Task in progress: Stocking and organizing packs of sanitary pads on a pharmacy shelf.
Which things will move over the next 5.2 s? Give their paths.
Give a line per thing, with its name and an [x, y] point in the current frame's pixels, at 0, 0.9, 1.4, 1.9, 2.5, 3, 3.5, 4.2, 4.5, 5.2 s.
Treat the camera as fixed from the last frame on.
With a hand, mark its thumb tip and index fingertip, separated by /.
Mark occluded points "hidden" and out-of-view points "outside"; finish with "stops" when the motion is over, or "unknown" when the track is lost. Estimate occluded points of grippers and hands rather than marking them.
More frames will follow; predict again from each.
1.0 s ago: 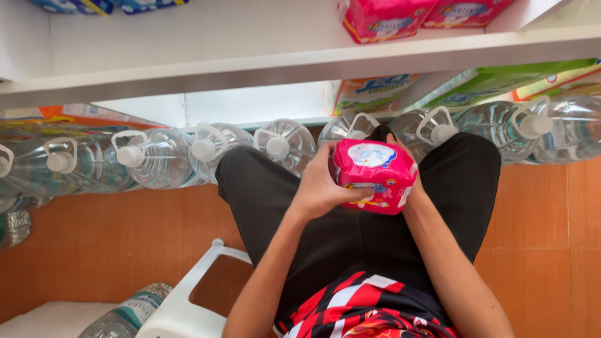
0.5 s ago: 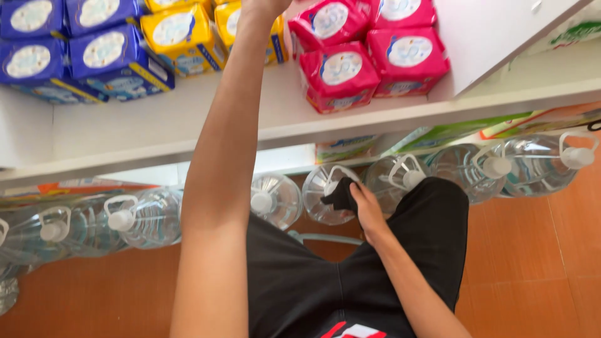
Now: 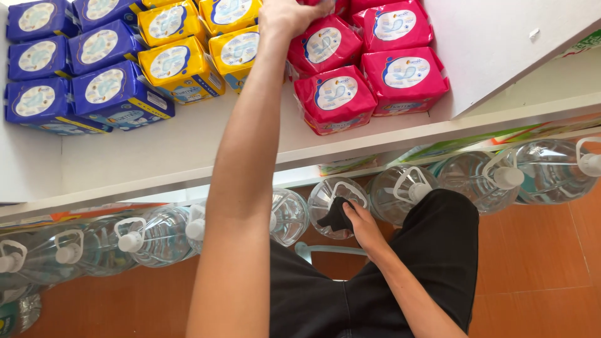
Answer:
pink sanitary pad pack: hidden hidden outside outside outside [365, 249] [307, 290] [303, 253] [312, 255] [323, 250]
black cleaning cloth: [335, 215] [335, 225] [335, 232] [331, 235] [377, 204] [371, 197] [319, 269] [326, 255] [310, 252] [332, 229]
right hand: [343, 204]/[341, 203] [345, 217]/[340, 212] [344, 224]/[339, 217] [339, 227]/[335, 221] [389, 210]/[384, 205] [363, 195]/[366, 183] [315, 283]/[309, 272] [322, 265]/[329, 257] [319, 265]/[304, 252] [298, 280]/[291, 266]

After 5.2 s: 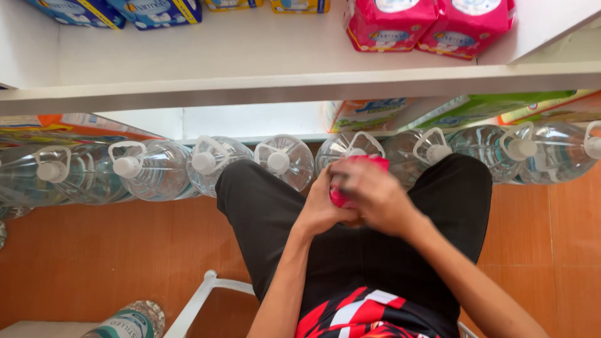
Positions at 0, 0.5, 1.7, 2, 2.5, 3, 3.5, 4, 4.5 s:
pink sanitary pad pack: [355, 178] [359, 187] [341, 181] [345, 168] [339, 176] [342, 204] [348, 194] [339, 189] [349, 182]
black cleaning cloth: [372, 153] [381, 147] [368, 149] [366, 154] [364, 159] [373, 158] [358, 168] [355, 174] [372, 142]
left hand: [358, 215]/[349, 164] [365, 209]/[352, 162] [324, 166]/[333, 167] [322, 163]/[351, 173] [340, 197]/[327, 150] [335, 185]/[338, 175] [332, 172]/[349, 168] [323, 171]/[339, 170] [347, 185]/[338, 168]
right hand: [341, 193]/[334, 179] [383, 144]/[375, 140] [366, 151]/[351, 130] [365, 144]/[349, 128] [363, 168]/[355, 150] [367, 166]/[358, 150] [360, 187]/[344, 164] [358, 191]/[344, 172] [372, 163]/[368, 144]

